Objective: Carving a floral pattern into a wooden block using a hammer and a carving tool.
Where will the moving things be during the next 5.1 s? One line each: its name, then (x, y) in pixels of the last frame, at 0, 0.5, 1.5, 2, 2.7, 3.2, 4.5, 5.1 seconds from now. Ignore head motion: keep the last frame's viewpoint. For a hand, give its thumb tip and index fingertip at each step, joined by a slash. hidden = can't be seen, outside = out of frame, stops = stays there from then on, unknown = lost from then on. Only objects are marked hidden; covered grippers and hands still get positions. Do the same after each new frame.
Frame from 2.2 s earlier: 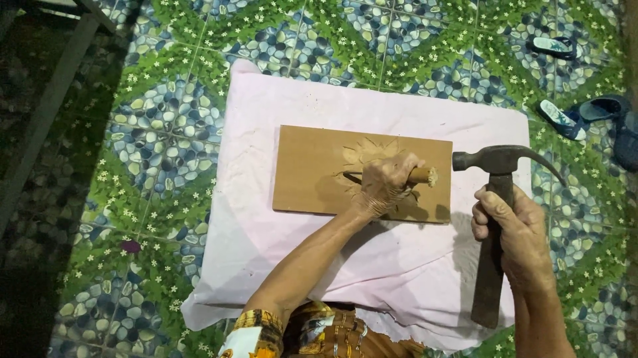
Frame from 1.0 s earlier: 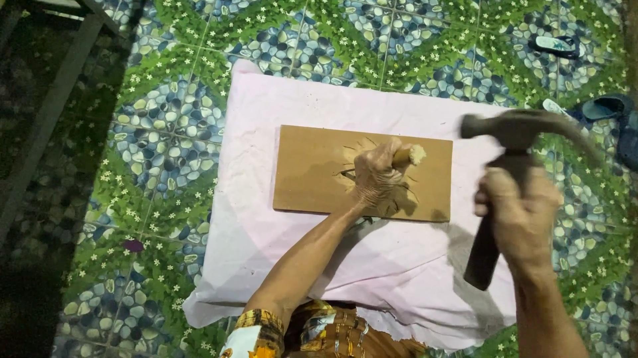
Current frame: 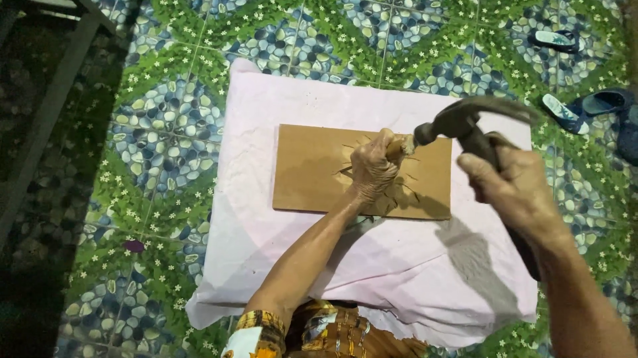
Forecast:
claw hammer with dark handle: (490, 167) (515, 134) (496, 214) (451, 233) (443, 233) stops
wooden-handled carving chisel: (380, 157) (382, 150) (338, 122) (308, 127) (304, 135) (316, 134) (389, 177) (389, 178)
left hand: (405, 145)/(395, 145) (406, 137)/(394, 139) (354, 99)/(350, 105) (323, 95)/(319, 109) (297, 100)/(300, 122) (317, 103)/(316, 117) (413, 183)/(413, 159) (410, 186)/(411, 163)
right hand: (469, 162)/(476, 180) (488, 126)/(490, 126) (489, 189)/(483, 192) (446, 202)/(440, 208) (439, 203)/(434, 208) stops

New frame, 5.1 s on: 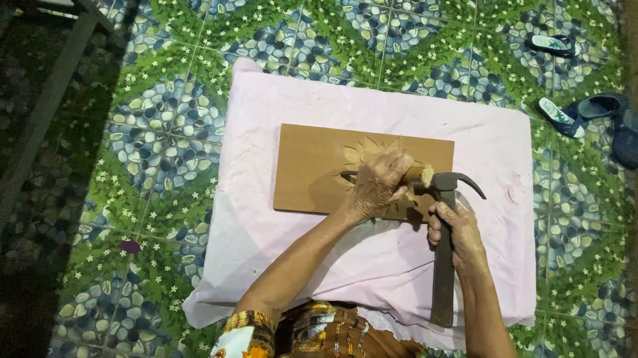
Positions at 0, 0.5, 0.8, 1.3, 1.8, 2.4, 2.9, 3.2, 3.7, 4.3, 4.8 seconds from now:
claw hammer with dark handle: (445, 232) (444, 229) (446, 226) (463, 118) (449, 63) (444, 79) (469, 124) (472, 139) (456, 207) (453, 227) (453, 225)
wooden-handled carving chisel: (389, 175) (381, 170) (356, 137) (352, 131) (352, 130) (358, 128) (339, 119) (325, 122) (295, 181) (305, 197) (297, 194)
left hand: (410, 183)/(411, 160) (403, 169)/(399, 166) (388, 128)/(375, 111) (375, 124)/(367, 100) (375, 123)/(370, 103) (379, 120)/(373, 103) (354, 102)/(347, 104) (336, 102)/(329, 104) (324, 182)/(328, 166) (326, 204)/(342, 172) (325, 198)/(337, 168)
right hand: (441, 201)/(435, 207) (440, 200)/(434, 206) (441, 194)/(434, 200) (444, 103)/(444, 112) (428, 61)/(427, 71) (417, 63)/(413, 64) (443, 99)/(442, 112) (452, 118)/(446, 128) (442, 178)/(438, 182) (440, 195)/(435, 200) (440, 194)/(435, 198)

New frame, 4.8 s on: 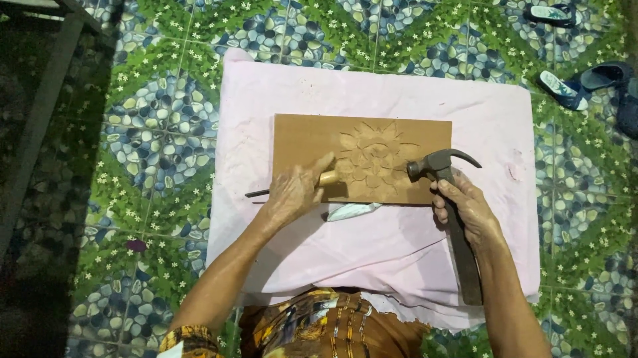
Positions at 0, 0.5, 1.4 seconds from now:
wooden-handled carving chisel: (294, 186) (306, 172) (394, 161)
left hand: (323, 189)/(334, 158) (337, 161)/(328, 148) (440, 168)/(416, 158)

